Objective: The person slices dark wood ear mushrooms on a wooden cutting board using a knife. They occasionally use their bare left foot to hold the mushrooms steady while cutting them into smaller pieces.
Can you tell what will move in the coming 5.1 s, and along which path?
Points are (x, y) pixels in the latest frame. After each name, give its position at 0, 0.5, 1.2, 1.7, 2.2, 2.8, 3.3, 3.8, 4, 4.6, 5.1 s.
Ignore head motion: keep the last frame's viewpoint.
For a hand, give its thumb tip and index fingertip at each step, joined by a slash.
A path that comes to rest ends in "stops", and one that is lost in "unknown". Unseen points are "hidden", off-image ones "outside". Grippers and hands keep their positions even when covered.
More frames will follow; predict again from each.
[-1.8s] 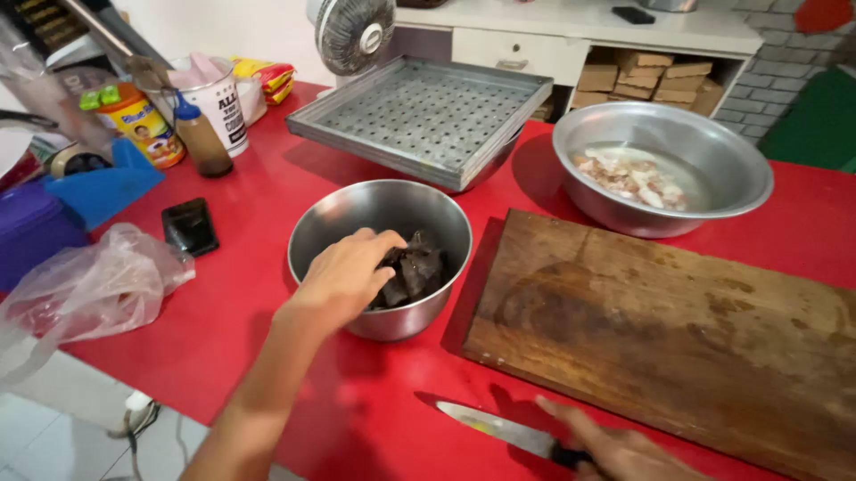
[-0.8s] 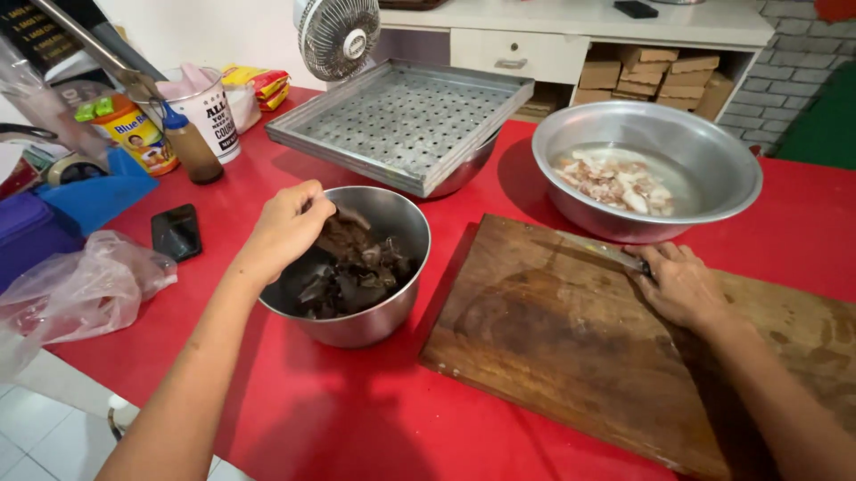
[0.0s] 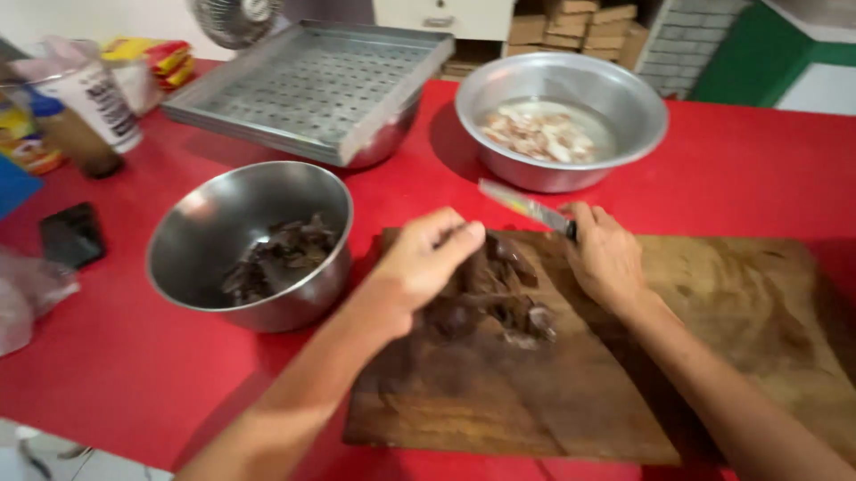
black-handled kitchen knife: (540, 212) (605, 322) (606, 290) (610, 305) (578, 356) (573, 356) (541, 333) (557, 346) (529, 327) (601, 300) (572, 291)
large dark wood ear mushroom clump: (487, 291) (517, 336) (554, 339) (547, 345) (531, 331) (523, 331) (523, 335) (530, 339) (532, 347) (550, 355) (531, 356)
left hand: (480, 230)/(470, 251) (528, 367)/(503, 335) (563, 354)/(545, 340) (553, 363)/(530, 343) (531, 346)/(515, 331) (526, 344)/(509, 328) (528, 344)/(512, 329) (529, 360)/(523, 344) (527, 375)/(530, 354) (543, 333)/(544, 322) (507, 330)/(508, 339)
right hand: (553, 237)/(574, 222) (628, 361)/(617, 336) (584, 337)/(586, 348) (623, 345)/(624, 346) (653, 428)/(592, 348) (648, 417)/(587, 347) (616, 394)/(559, 330) (640, 418)/(578, 343) (609, 387)/(553, 328) (587, 359)/(599, 363) (561, 353)/(572, 342)

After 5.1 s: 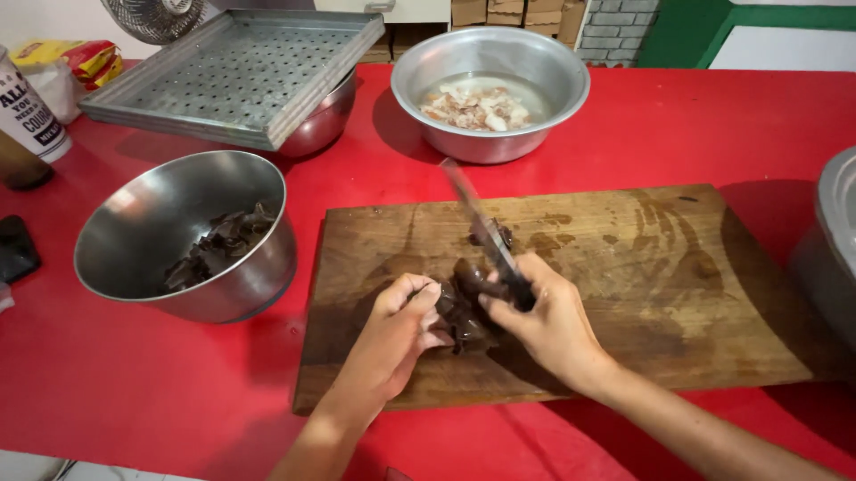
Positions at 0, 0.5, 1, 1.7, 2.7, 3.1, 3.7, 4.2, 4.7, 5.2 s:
black-handled kitchen knife: (492, 243) (480, 264) (487, 245) (478, 316) (559, 305) (466, 231) (463, 223) (410, 323) (518, 235) (502, 235)
large dark wood ear mushroom clump: (460, 307) (455, 305) (456, 316) (441, 311) (446, 310) (423, 304) (423, 295) (434, 302) (451, 307) (396, 281)
left hand: (437, 287)/(439, 295) (454, 309)/(441, 288) (442, 312)/(430, 300) (434, 324)/(435, 299) (439, 325)/(414, 309) (413, 297)/(399, 290) (422, 294)/(420, 288) (412, 276)/(437, 290) (445, 303)/(444, 282) (407, 282)/(409, 281)
right hand: (487, 301)/(495, 290) (468, 328)/(478, 295) (478, 294)/(485, 277) (532, 372)/(499, 314) (605, 365)/(595, 331) (453, 290)/(478, 268) (449, 278)/(454, 273) (456, 327)/(448, 311) (481, 314)/(491, 282) (485, 293)/(494, 297)

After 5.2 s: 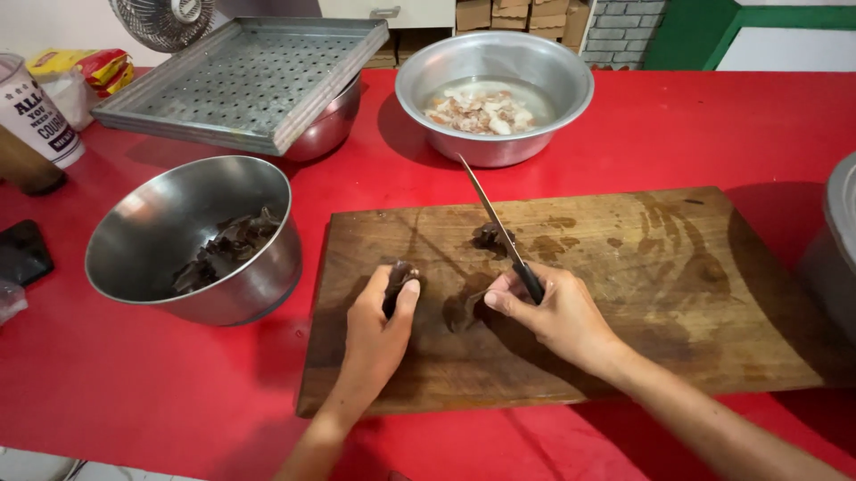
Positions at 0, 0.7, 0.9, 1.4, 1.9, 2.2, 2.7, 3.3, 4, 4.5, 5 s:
black-handled kitchen knife: (506, 238) (530, 225) (540, 228) (500, 267) (478, 325) (526, 252) (540, 255) (524, 279) (586, 256) (671, 316) (662, 354)
large dark wood ear mushroom clump: (400, 283) (426, 308) (434, 315) stops
thin brown wood ear mushroom piece: (465, 307) (482, 324) (484, 321) (485, 325) (488, 348) (499, 326) (505, 321) (503, 326) (528, 335) (597, 332) (604, 340)
left hand: (411, 284)/(413, 284) (487, 304)/(467, 336) (485, 302)/(476, 330) (486, 319)/(494, 318) (489, 318)/(498, 308) (508, 330)/(522, 325) (511, 339)/(516, 317) (511, 345)/(510, 297) (554, 336)/(559, 329) (604, 329)/(600, 333) (614, 339)/(600, 335)
right hand: (489, 296)/(498, 300) (501, 296)/(506, 291) (504, 291)/(506, 303) (498, 311)/(503, 302) (501, 343)/(514, 326) (512, 321)/(520, 308) (520, 318)/(533, 318) (523, 332)/(521, 333) (548, 320)/(563, 324) (701, 379)/(688, 321) (712, 439)/(698, 368)

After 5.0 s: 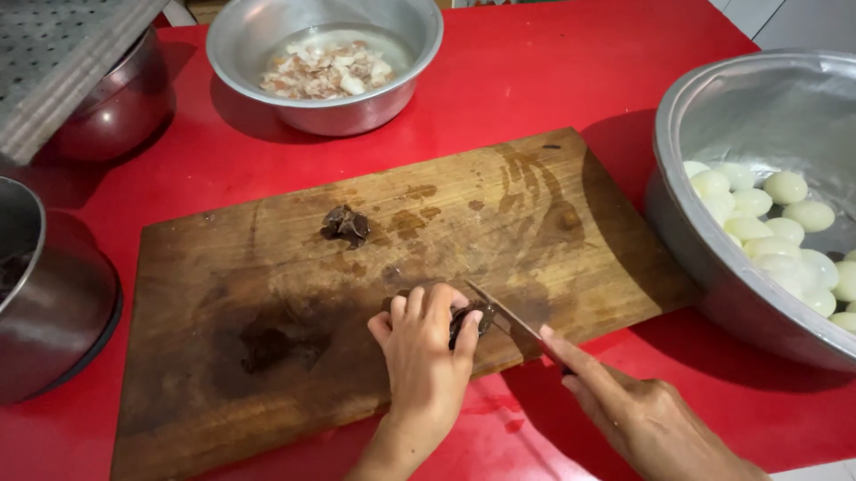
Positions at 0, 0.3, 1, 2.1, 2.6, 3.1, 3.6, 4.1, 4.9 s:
black-handled kitchen knife: (522, 325) (517, 334) (495, 318) (517, 336) (500, 329) (511, 332) (527, 328) (529, 341) (531, 331)
left hand: (477, 317)/(464, 315) (479, 318)/(479, 322) (477, 319)/(476, 326) (467, 331)/(466, 334) (473, 327)/(468, 327) stops
right hand: (572, 400)/(552, 335) (629, 405)/(548, 347) (590, 393)/(526, 330) (619, 425)/(550, 349) (600, 394)/(529, 342) (638, 404)/(547, 350) (580, 393)/(567, 331) (619, 427)/(573, 349) (636, 418)/(572, 347)

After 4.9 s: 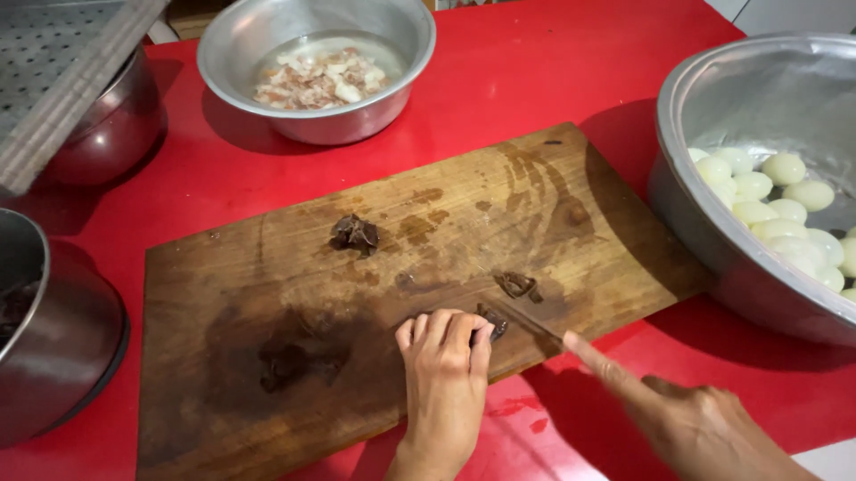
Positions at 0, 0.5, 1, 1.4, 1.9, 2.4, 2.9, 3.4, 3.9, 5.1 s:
black-handled kitchen knife: (543, 330) (525, 345) (528, 347) (524, 330) (522, 345) (515, 352) (518, 358) (522, 360) (512, 360) (492, 351)
thin brown wood ear mushroom piece: (491, 325) (485, 324) (492, 326) (487, 335) (483, 339) (480, 329) (477, 329) (476, 339) (469, 340) (464, 336)
left hand: (490, 329)/(486, 333) (485, 340)/(484, 338) (483, 336)/(484, 335) (484, 340)/(482, 340) (479, 341)/(479, 336) (481, 347)/(479, 354) (475, 345)/(475, 346) (469, 343)/(471, 342) (478, 354)/(470, 355) (468, 361)/(467, 360)
right hand: (655, 410)/(586, 343) (579, 471)/(563, 356) (604, 466)/(565, 360) (655, 405)/(558, 347) (625, 442)/(559, 355) (584, 469)/(557, 369) (610, 453)/(555, 369) (591, 428)/(548, 361) (600, 458)/(552, 374) (629, 437)/(528, 363)

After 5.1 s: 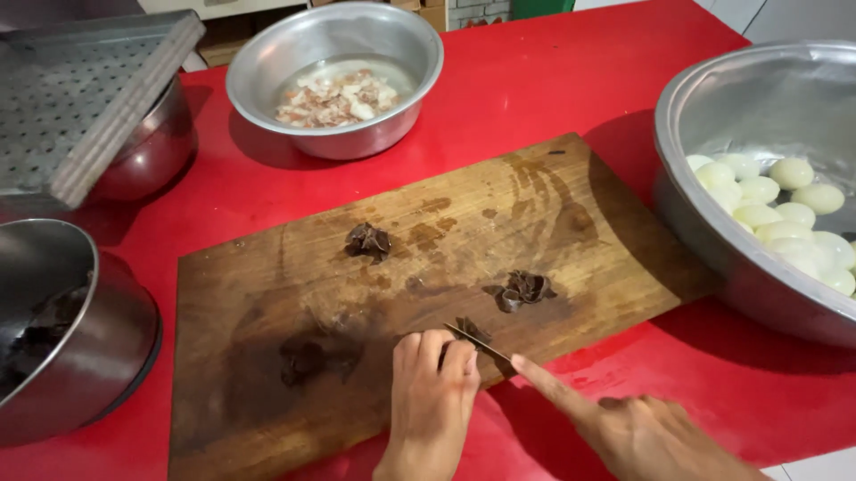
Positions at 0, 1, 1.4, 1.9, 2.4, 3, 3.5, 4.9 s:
black-handled kitchen knife: (498, 353) (606, 312) (605, 296) (561, 329) (513, 343) (471, 286) (487, 269) (489, 275)
large dark wood ear mushroom clump: (316, 357) (316, 357) (316, 357) (316, 357) (287, 368) (405, 354) (438, 358) (435, 384)
thin brown wood ear mushroom piece: (467, 334) (532, 290) (532, 276) (508, 287) stops
left hand: (473, 361)/(471, 360) (482, 295)/(516, 275) (519, 254)/(519, 228) (425, 266)/(426, 248) (305, 363)/(289, 350) (403, 327)/(395, 338) (461, 391)/(445, 307) (416, 340)/(467, 355)
right hand: (633, 437)/(532, 364) (663, 386)/(642, 315) (658, 371)/(639, 302) (643, 402)/(600, 330) (581, 395)/(543, 334) (464, 352)/(442, 319) (479, 308)/(520, 342) (469, 343)/(481, 353)

